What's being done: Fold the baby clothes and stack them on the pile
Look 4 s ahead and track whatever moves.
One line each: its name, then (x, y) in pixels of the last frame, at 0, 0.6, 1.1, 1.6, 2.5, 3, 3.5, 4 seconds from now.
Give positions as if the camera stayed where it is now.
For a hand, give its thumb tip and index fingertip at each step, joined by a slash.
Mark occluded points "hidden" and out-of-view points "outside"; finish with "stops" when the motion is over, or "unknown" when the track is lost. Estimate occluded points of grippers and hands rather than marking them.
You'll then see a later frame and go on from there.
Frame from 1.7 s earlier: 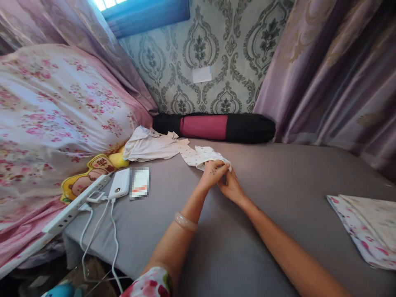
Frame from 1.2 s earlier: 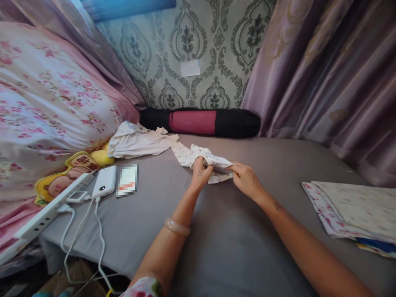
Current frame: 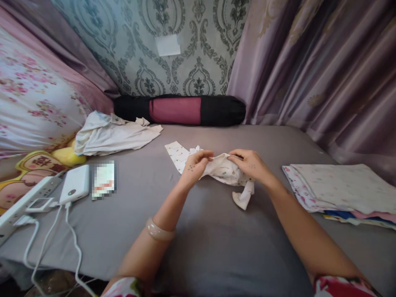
white patterned baby shirt: (218, 168) (220, 164) (221, 165) (222, 162) (200, 135) (197, 115) (205, 118) (202, 132)
left hand: (206, 161)/(215, 155) (198, 161)/(195, 151) (201, 157)/(200, 151) (197, 148)/(197, 150) (176, 98)/(172, 103) (179, 88)/(179, 94) unknown
right hand: (230, 157)/(226, 158) (238, 148)/(235, 151) (241, 152)/(238, 155) (243, 150)/(240, 151) (238, 102)/(234, 105) (238, 94)/(233, 97) (238, 93)/(236, 96) (233, 96)/(236, 101)

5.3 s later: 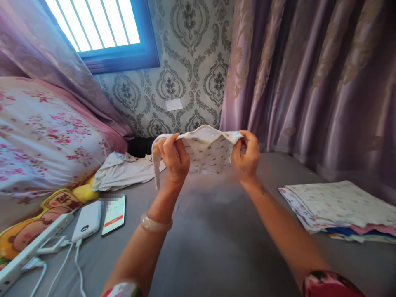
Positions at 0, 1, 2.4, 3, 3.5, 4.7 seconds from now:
white patterned baby shirt: (204, 152) (207, 197) (208, 190) stops
left hand: (177, 141)/(177, 136) (189, 175)/(190, 174) (199, 173)/(197, 169) (215, 174)/(217, 171) (225, 180)/(224, 176) (230, 182)/(227, 176)
right hand: (241, 141)/(239, 128) (221, 180)/(220, 177) (219, 167)/(221, 167) (244, 184)/(247, 189) (246, 188)/(247, 188) (246, 174)/(243, 174)

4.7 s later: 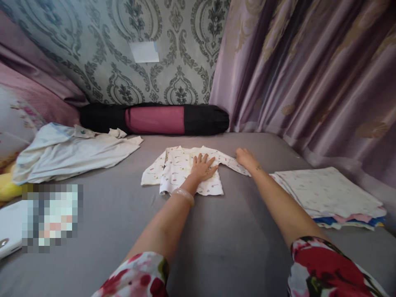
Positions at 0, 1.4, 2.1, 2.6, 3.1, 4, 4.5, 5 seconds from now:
left hand: (218, 167)/(214, 158) (168, 167)/(171, 164) (143, 162)/(142, 167) (133, 161)/(130, 165) unknown
right hand: (236, 157)/(233, 156) (180, 153)/(175, 148) (166, 156)/(167, 151) (165, 157)/(167, 150) (190, 158)/(189, 152) (221, 190)/(213, 183) (221, 188)/(212, 187) (228, 194)/(218, 194)

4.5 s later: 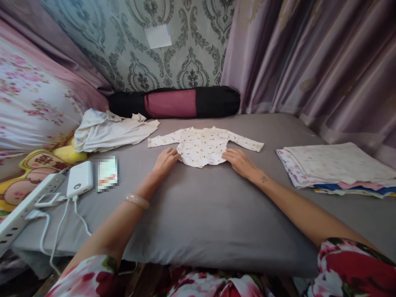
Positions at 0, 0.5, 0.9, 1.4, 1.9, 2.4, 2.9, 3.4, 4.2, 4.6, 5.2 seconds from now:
left hand: (177, 159)/(180, 160) (170, 163)/(175, 163) (193, 160)/(195, 152) (198, 165)/(198, 156) (201, 166)/(200, 166) (200, 163)/(201, 165) (201, 164)/(204, 162) (201, 165)/(204, 163) (200, 165)/(203, 163) (201, 165)/(204, 164) (216, 141)/(220, 140)
right hand: (230, 159)/(222, 160) (236, 164)/(227, 165) (203, 164)/(201, 153) (201, 167)/(200, 160) (206, 157)/(206, 162) (207, 153)/(207, 160) (203, 165)/(201, 167) unknown

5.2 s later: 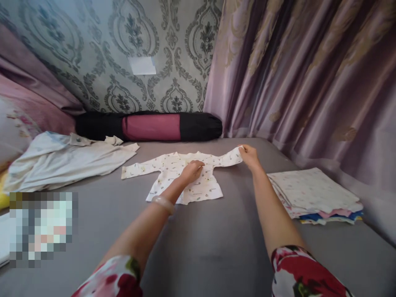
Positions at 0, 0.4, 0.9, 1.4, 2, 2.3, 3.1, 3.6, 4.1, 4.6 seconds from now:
left hand: (201, 168)/(205, 167) (212, 164)/(212, 159) (218, 168)/(213, 156) (213, 163)/(208, 151) (185, 167)/(184, 155) (184, 168)/(184, 153) (185, 164)/(186, 164) stops
right hand: (240, 149)/(236, 146) (241, 145)/(237, 142) (230, 140)/(227, 138) (218, 140)/(216, 141) (194, 150)/(191, 152) (185, 154)/(183, 159) (193, 162)/(199, 156) (208, 156)/(209, 153) (209, 160)/(210, 161) (210, 160)/(212, 161)

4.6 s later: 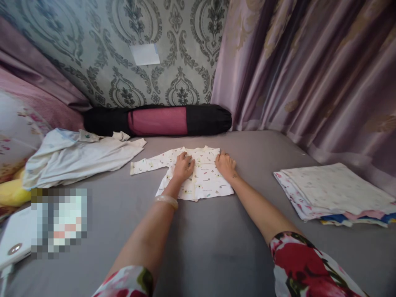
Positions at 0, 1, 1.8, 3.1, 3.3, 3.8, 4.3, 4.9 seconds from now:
left hand: (193, 161)/(193, 158) (194, 161)/(195, 158) (194, 161)/(194, 158) (175, 155)/(175, 151) (141, 161)/(138, 159) (140, 165)/(134, 165) unknown
right hand: (220, 155)/(221, 156) (210, 156)/(213, 149) (206, 174)/(207, 164) (197, 154)/(199, 150) (178, 158)/(179, 151) (168, 161)/(171, 153) (168, 163)/(170, 154) (177, 148)/(176, 145)

